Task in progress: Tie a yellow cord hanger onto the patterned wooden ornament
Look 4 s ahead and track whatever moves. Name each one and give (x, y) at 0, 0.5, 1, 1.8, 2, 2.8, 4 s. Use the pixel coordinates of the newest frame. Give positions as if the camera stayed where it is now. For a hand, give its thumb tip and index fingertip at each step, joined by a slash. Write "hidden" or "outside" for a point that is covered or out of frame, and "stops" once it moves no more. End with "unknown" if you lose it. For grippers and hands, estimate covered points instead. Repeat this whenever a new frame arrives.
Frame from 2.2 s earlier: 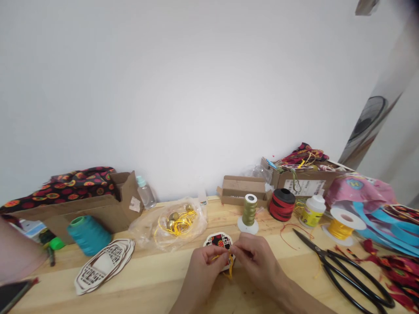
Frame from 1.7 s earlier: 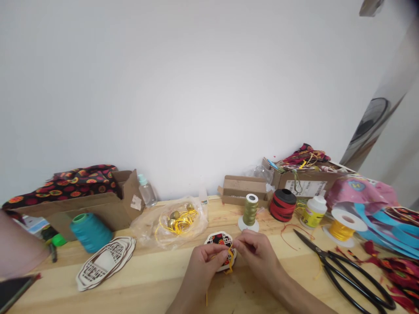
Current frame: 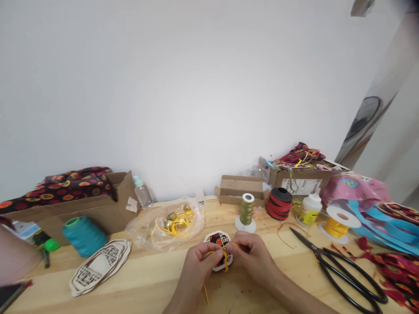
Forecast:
yellow cord: (225, 254) (230, 256) (228, 267) (226, 254) (220, 249) (222, 253) (228, 259)
left hand: (228, 249)/(226, 254) (233, 259)/(229, 254) (231, 253)/(233, 257) (226, 248)/(225, 255) (222, 244)/(219, 249) (222, 249)/(222, 250) (228, 257)/(229, 260)
right hand: (226, 244)/(228, 258) (231, 237)/(231, 250) (227, 253)/(223, 265) (235, 232)/(235, 243) (242, 223)/(241, 233) (226, 249)/(222, 243) (232, 242)/(231, 251)

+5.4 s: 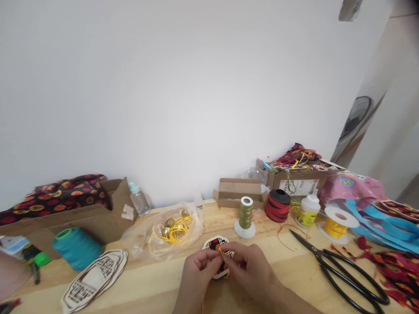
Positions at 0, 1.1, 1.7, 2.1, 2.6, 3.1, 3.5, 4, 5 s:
yellow cord: (222, 255) (220, 259) (220, 260) (220, 258) (220, 261) (224, 260) stops
left hand: (225, 257)/(226, 259) (224, 255)/(222, 260) (222, 257)/(220, 256) (221, 257)/(219, 258) (225, 257)/(222, 258) (225, 256)/(217, 246) (224, 254)/(217, 245) (225, 255)/(219, 247) (224, 256)/(223, 250)
right hand: (225, 256)/(219, 256) (228, 261)/(226, 265) (232, 262)/(226, 262) (231, 262)/(225, 262) (224, 264)/(222, 262) (225, 254)/(229, 258) (232, 260)/(225, 258) (232, 261)/(235, 267) (225, 254)/(226, 262)

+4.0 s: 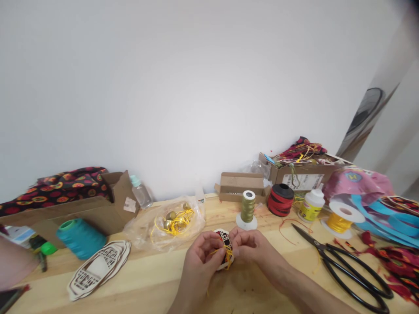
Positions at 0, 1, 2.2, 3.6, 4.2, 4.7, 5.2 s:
left hand: (226, 247)/(220, 239) (225, 248)/(224, 242) (226, 248)/(226, 251) (229, 250)/(228, 253) (231, 251)/(229, 255) (228, 249)/(228, 248) (227, 249)/(226, 249)
right hand: (233, 253)/(236, 259) (226, 246)/(227, 254) (230, 239)/(235, 260) (228, 243)/(226, 248) (231, 239)/(236, 254) stops

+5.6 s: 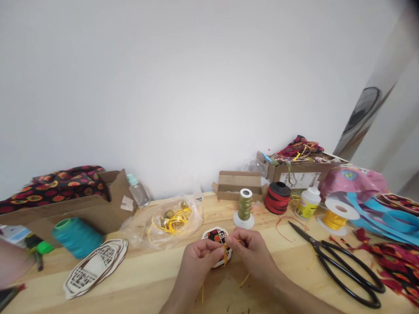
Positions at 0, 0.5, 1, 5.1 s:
left hand: (225, 247)/(223, 251) (225, 247)/(226, 247) (226, 248)/(224, 249) (225, 250)/(226, 260)
right hand: (227, 236)/(234, 250) (227, 234)/(235, 250) (227, 234)/(233, 250) (231, 231)/(243, 249)

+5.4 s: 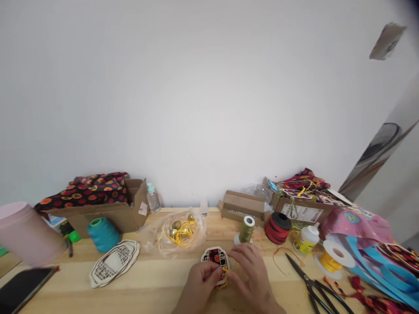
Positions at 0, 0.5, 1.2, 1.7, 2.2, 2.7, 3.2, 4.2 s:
yellow cord: (224, 276) (225, 272) (226, 275) (228, 277) (226, 275) (222, 267) (222, 268) (221, 262)
left hand: (223, 269)/(225, 277) (224, 267)/(225, 276) (224, 270)/(226, 274) (227, 273)/(230, 275) (223, 270)/(226, 276) (223, 267)/(225, 266) (224, 266)/(227, 273) (221, 265)/(226, 262)
right hand: (231, 267)/(228, 256) (227, 272)/(223, 265) (229, 258)/(233, 270) (229, 254)/(234, 269) (234, 251)/(235, 267) (223, 272)/(218, 261) (222, 278)/(215, 261) (224, 268)/(217, 267)

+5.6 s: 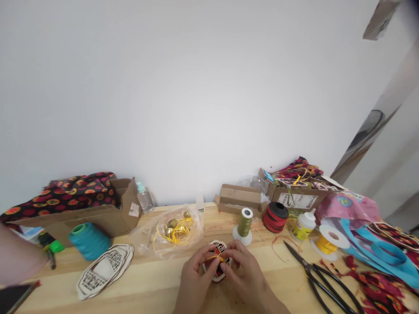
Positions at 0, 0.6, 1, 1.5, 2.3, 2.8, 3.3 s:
yellow cord: (219, 258) (223, 264) (223, 269) (214, 267) (218, 262) (219, 263) (220, 265)
left hand: (218, 259)/(217, 247) (224, 265)/(228, 263) (220, 264)/(224, 268) (212, 255)/(210, 257) (218, 258)/(217, 259) (220, 259)/(220, 265) (223, 257)/(220, 261)
right hand: (225, 263)/(219, 259) (227, 259)/(227, 267) (223, 261)/(228, 273) (252, 256)/(253, 270) (219, 254)/(219, 264) (220, 255)/(217, 262) (229, 249)/(226, 244)

